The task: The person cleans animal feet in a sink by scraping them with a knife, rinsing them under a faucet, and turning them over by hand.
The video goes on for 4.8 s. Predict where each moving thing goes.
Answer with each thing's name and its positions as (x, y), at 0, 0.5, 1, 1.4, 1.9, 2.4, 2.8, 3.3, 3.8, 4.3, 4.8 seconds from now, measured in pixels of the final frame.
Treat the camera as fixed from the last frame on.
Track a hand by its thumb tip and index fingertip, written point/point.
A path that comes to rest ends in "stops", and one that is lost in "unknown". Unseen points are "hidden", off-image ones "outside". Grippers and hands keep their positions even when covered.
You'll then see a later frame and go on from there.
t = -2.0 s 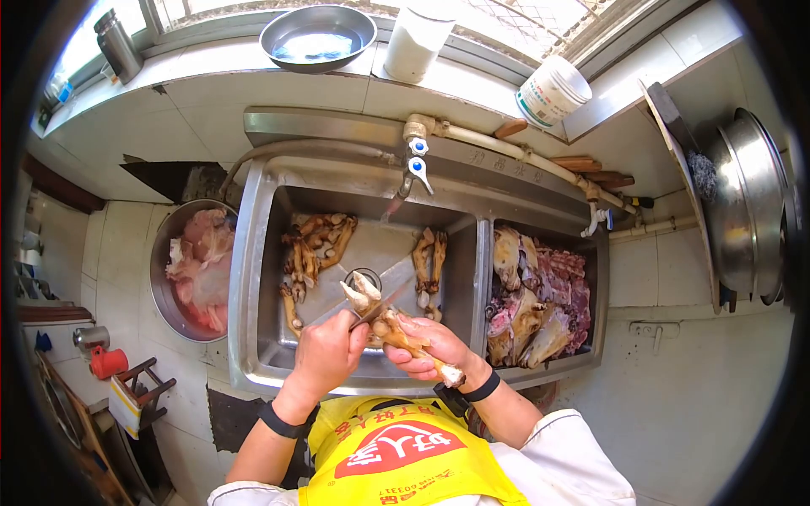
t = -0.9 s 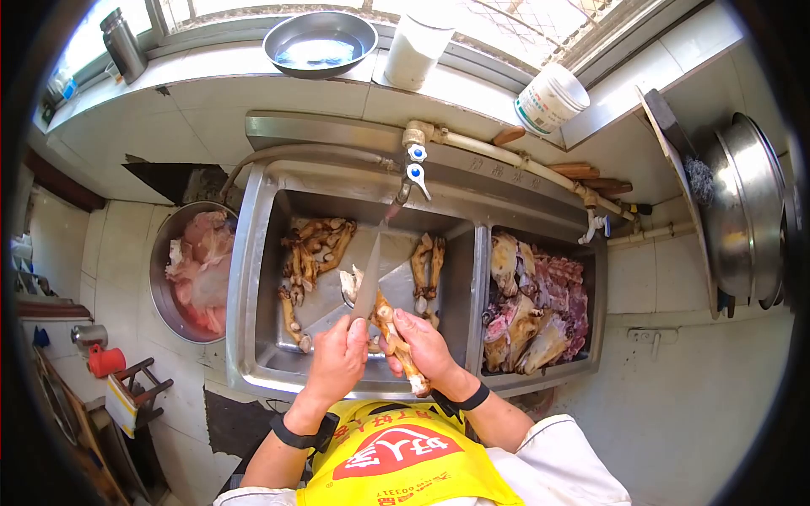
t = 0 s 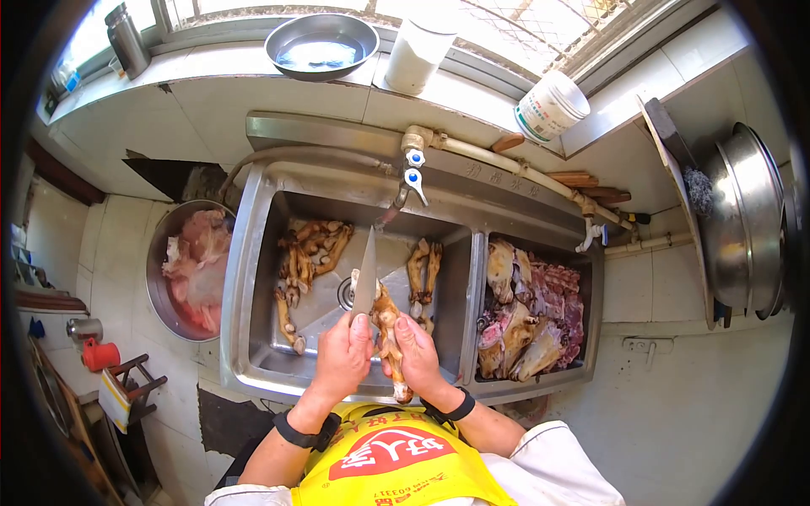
wooden-handled knife: (364, 291) (373, 299) (373, 305) (380, 309) (315, 280) (344, 281) (381, 251) (355, 270) (348, 285) (344, 270) (352, 269)
browned animal foot: (386, 331) (387, 335) (394, 330) (391, 330) (398, 291) (390, 239) (428, 255) (432, 214) (439, 199) (390, 243) (387, 246)
left hand: (367, 318)/(370, 337) (375, 325)/(373, 340) (373, 331)/(373, 343) (372, 332)/(363, 334) (330, 303)/(329, 311) (351, 285)/(350, 290) (380, 241)/(382, 239) (358, 263)/(362, 261) (354, 283)/(358, 282) (355, 267)/(353, 265) (361, 269)/(360, 272)
right hand: (402, 320)/(379, 317) (397, 325)/(381, 316) (411, 314)/(387, 324) (402, 320)/(385, 316) (397, 275)/(389, 289) (387, 235)/(386, 242) (428, 267)/(432, 259) (424, 226)/(440, 199) (434, 213)/(448, 192) (386, 236)/(386, 245) (389, 233)/(373, 243)

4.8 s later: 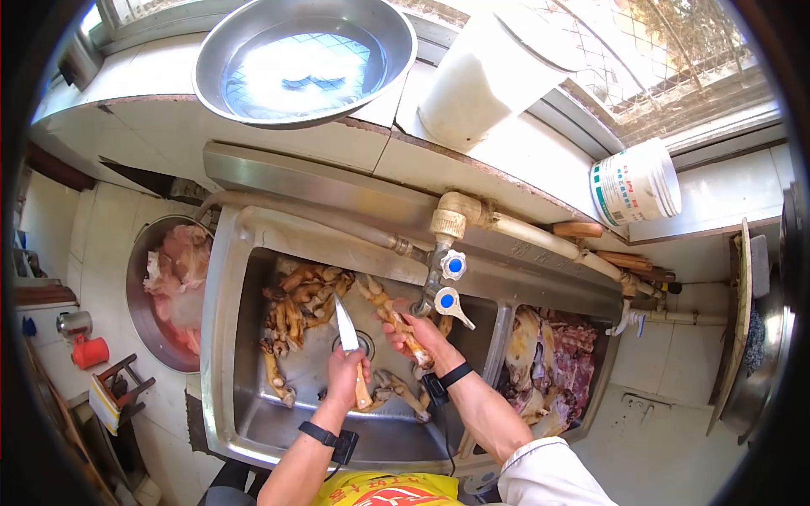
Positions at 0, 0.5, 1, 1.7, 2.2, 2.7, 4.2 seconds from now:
wooden-handled knife: (351, 348) (370, 349) (372, 323) (374, 336) (356, 335) (368, 330) (332, 329)
browned animal foot: (395, 320) (388, 322) (384, 344) (389, 351) (395, 342) (386, 329) (387, 337)
left hand: (361, 349)/(360, 352) (371, 366)/(369, 372) (372, 345)/(364, 349) (374, 349)/(366, 352) (357, 349)/(352, 352) (367, 347)/(358, 350) (337, 349)/(333, 355)
right hand: (398, 305)/(377, 314) (394, 303)/(375, 320) (389, 318)/(380, 344) (390, 323)/(382, 352) (399, 316)/(381, 337) (383, 328)/(380, 331) (388, 353)/(395, 332)

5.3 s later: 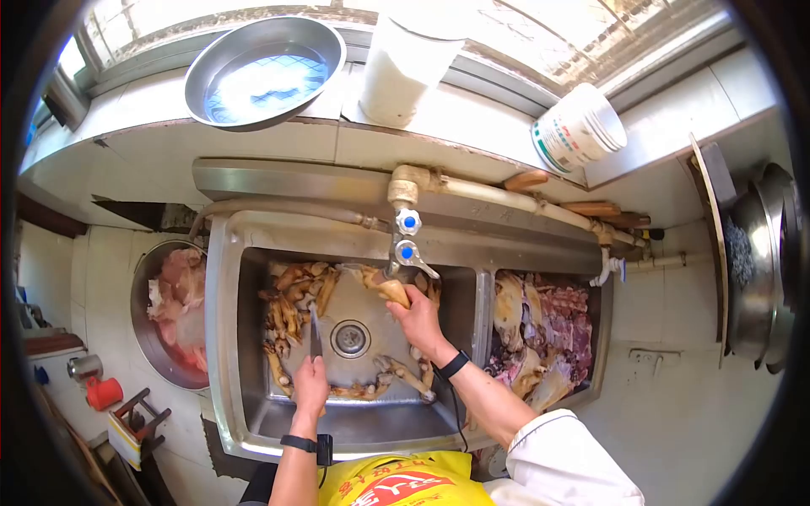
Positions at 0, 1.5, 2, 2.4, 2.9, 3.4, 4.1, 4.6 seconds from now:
wooden-handled knife: (315, 347) (303, 386) (301, 385) (311, 384) (308, 384) (310, 379) (310, 383) (319, 389)
browned animal foot: (405, 376) (405, 376) (405, 376) (391, 368) (383, 366) (377, 358) (362, 359) (367, 374)
browned animal foot: hidden (413, 307) (413, 307) (413, 307) (415, 298) (387, 337) stops
left hand: (318, 358)/(319, 368) (310, 393)/(312, 400) (310, 396)/(311, 403) (318, 396)/(318, 403) (316, 396)/(317, 403) (317, 391)/(318, 398) (320, 398)/(320, 403) (331, 400)/(331, 404)
right hand: (392, 306)/(398, 291) (375, 394)/(368, 388) (405, 360)/(406, 354) (401, 376)/(404, 372) (411, 317)/(418, 310) (387, 384)/(392, 379) (375, 390)/(377, 389) (375, 406)/(373, 393)

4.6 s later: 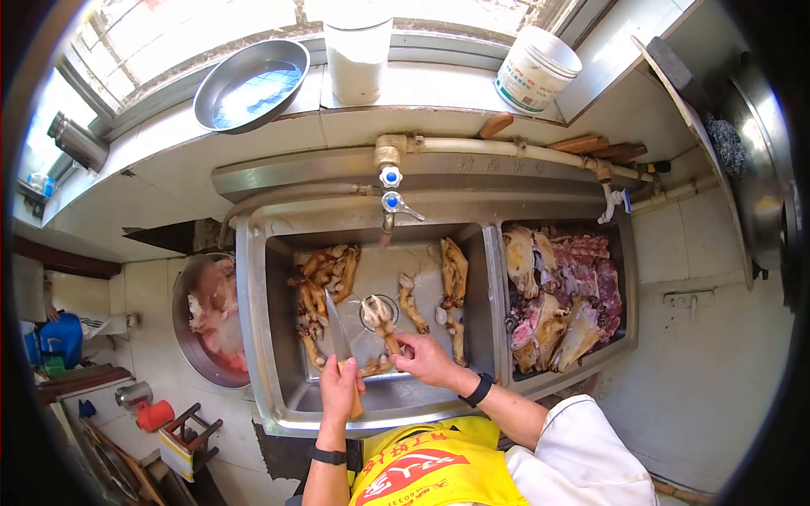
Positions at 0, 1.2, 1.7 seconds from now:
wooden-handled knife: (342, 349) (330, 363) (364, 341)
browned animal foot: (385, 330) (414, 341) hidden
left hand: (353, 358)/(354, 364) (343, 375)/(344, 380) (375, 347)/(376, 358)
right hand: (393, 359)/(391, 347) (409, 311)/(416, 305) (409, 312)/(411, 295)

